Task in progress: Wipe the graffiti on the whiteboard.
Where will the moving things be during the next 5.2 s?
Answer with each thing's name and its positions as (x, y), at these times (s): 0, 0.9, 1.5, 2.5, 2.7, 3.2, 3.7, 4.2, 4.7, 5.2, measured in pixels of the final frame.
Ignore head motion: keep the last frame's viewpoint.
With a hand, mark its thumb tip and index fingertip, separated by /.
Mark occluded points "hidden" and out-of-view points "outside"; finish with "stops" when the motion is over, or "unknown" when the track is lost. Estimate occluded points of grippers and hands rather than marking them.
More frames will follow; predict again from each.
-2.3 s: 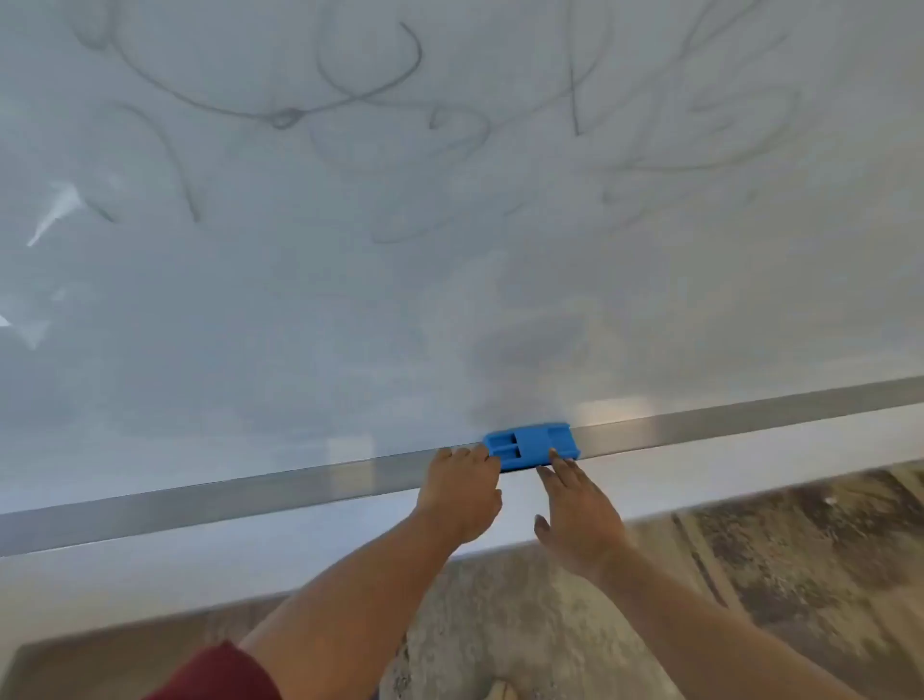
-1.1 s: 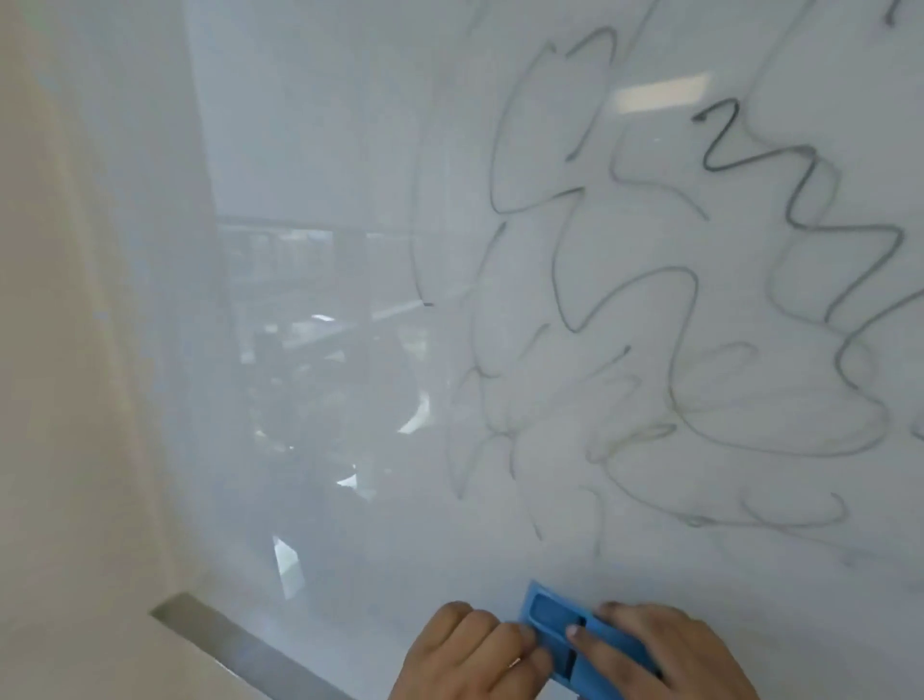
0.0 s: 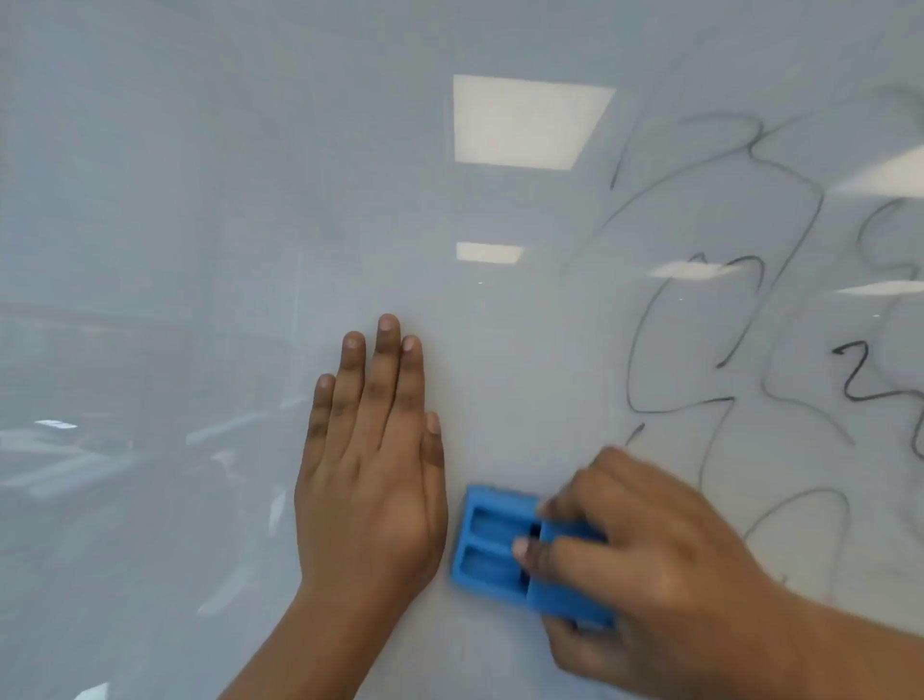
blue whiteboard eraser: (556, 559) outside outside outside outside (740, 632) (742, 320) (667, 28) (744, 145) (790, 293)
left hand: (417, 416)/(400, 337) (455, 436)/(444, 350) (474, 463)/(469, 390) (479, 462)/(474, 389) (495, 462)/(488, 378) (565, 432)/(564, 341) (547, 435)/(551, 358) (556, 409)/(559, 353) (576, 418)/(569, 356) (614, 433)/(612, 380)
right hand: (536, 568)/(538, 553) outside outside outside outside (750, 646)/(694, 634) (753, 352)/(717, 309) (711, 35)/outside (771, 169)/(731, 118) (795, 338)/(769, 276)

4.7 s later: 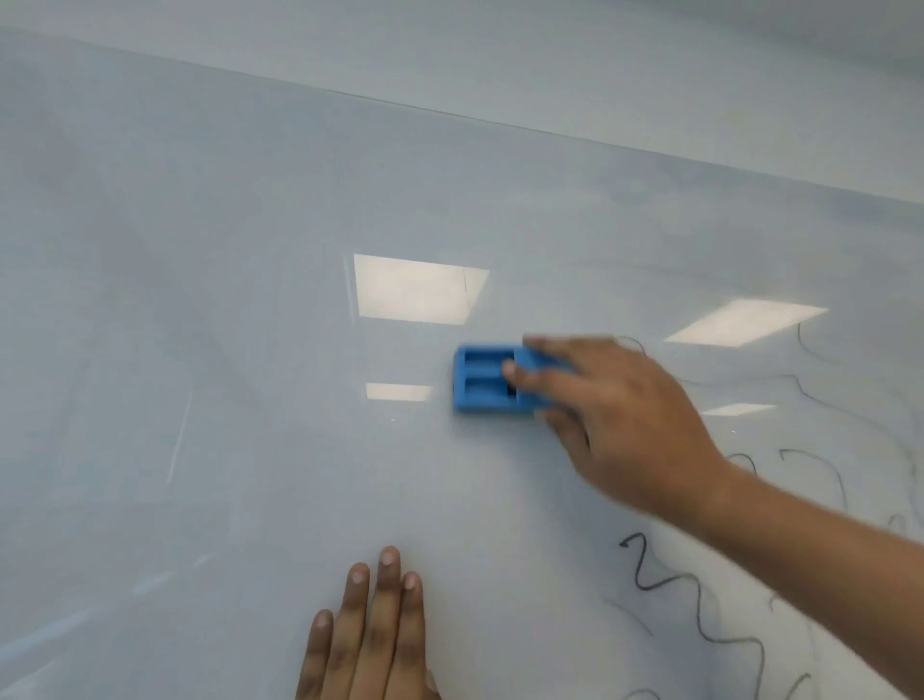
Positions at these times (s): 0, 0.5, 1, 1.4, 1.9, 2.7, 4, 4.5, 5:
blue whiteboard eraser: (530, 380) (579, 501) (646, 677) outside outside (682, 477) (647, 325) (670, 295) (592, 309)
left hand: (409, 645)/(404, 572) (444, 661)/(446, 594) outside/(486, 683) outside outside (603, 657)/(587, 568) (580, 631)/(570, 553) (586, 611)/(567, 552) (576, 635)/(567, 559)
right hand: (546, 403)/(512, 366) (582, 547)/(554, 493) outside/(628, 662) outside outside (703, 520)/(665, 476) (638, 338)/(665, 306) (661, 326)/(676, 275) (615, 345)/(602, 285)

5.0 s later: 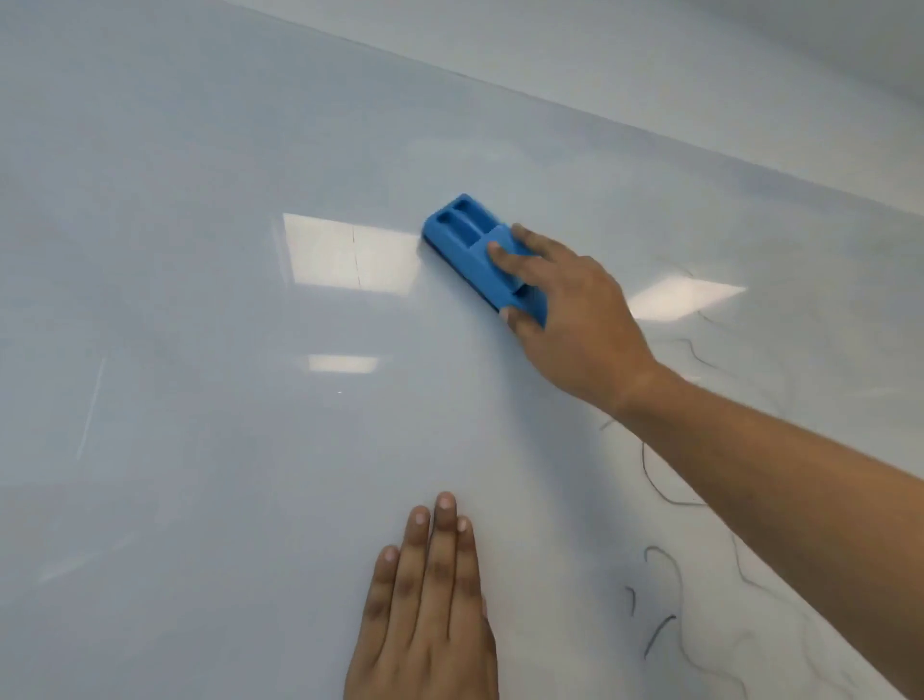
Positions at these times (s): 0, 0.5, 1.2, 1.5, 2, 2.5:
blue whiteboard eraser: (491, 263) (424, 314) (603, 477) (679, 443) outside outside
left hand: (455, 595)/(450, 520) (453, 577)/(452, 520) (459, 596)/(444, 526) (488, 676)/(464, 588) outside outside
right hand: (513, 301)/(501, 237) (448, 362)/(422, 294) (616, 535)/(609, 464) (677, 500)/(679, 441) outside outside

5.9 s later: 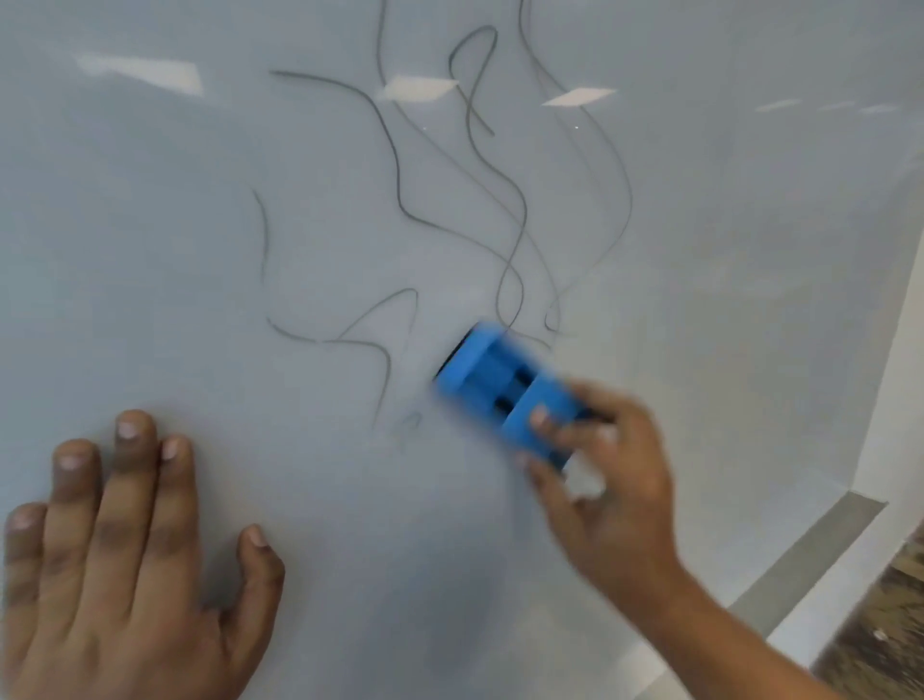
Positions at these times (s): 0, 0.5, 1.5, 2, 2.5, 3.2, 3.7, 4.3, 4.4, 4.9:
blue whiteboard eraser: (523, 404) (386, 440) (343, 266) hidden hidden hidden hidden outside outside outside
left hand: (235, 541)/(159, 448) (242, 535)/(176, 473) (242, 487)/(181, 420) unknown
right hand: (523, 450)/(529, 434) (413, 464)/(400, 438) (348, 333)/(339, 270) unknown

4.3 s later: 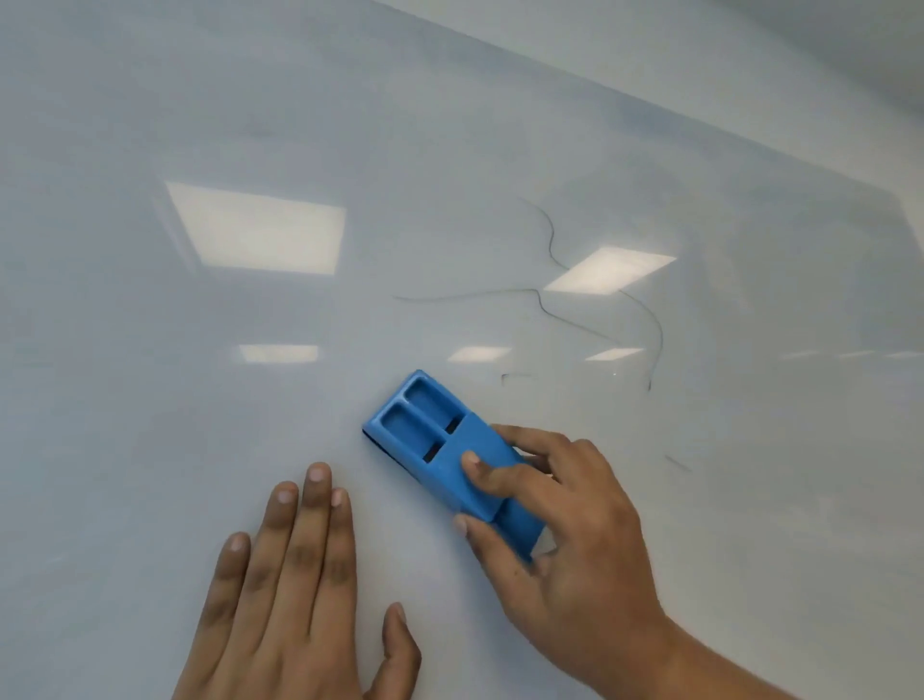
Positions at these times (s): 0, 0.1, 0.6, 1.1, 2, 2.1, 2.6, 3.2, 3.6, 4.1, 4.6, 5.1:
blue whiteboard eraser: (462, 462) (523, 354) (500, 253) (500, 232) (793, 618) (763, 634) (824, 598) (530, 423) (213, 518) (284, 319) outside (581, 372)
left hand: (378, 605)/(322, 497) (381, 608)/(323, 500) (325, 543)/(320, 499) (360, 568)/(350, 518) (384, 635)/(329, 507) (389, 633)/(332, 505) (359, 642)/(328, 510) (202, 647)/(214, 521) outside outside outside outside
right hand: (460, 523)/(464, 469) (520, 388)/(531, 346) (495, 284)/(513, 249) (493, 263)/(514, 223) (768, 619)/(806, 617) (741, 637)/(772, 633) (810, 584)/(852, 585) (531, 469)/(543, 420) (252, 550)/(219, 503) (297, 387)/(294, 325) outside (575, 409)/(599, 376)

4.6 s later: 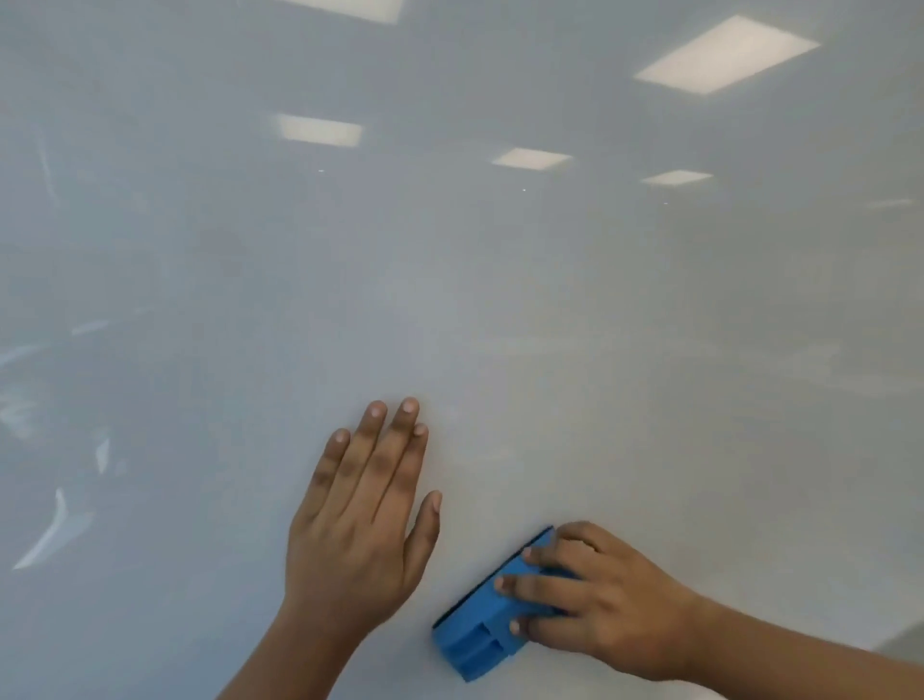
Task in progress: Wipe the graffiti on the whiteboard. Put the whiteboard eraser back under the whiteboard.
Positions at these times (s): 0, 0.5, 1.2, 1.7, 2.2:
blue whiteboard eraser: (513, 603) (796, 112) (671, 500) outside outside
left hand: (427, 480)/(412, 417) (540, 398)/(513, 328) (715, 542)/(688, 483) outside outside
right hand: (531, 604)/(525, 617) (777, 149)/(809, 120) (689, 530)/(685, 503) outside outside

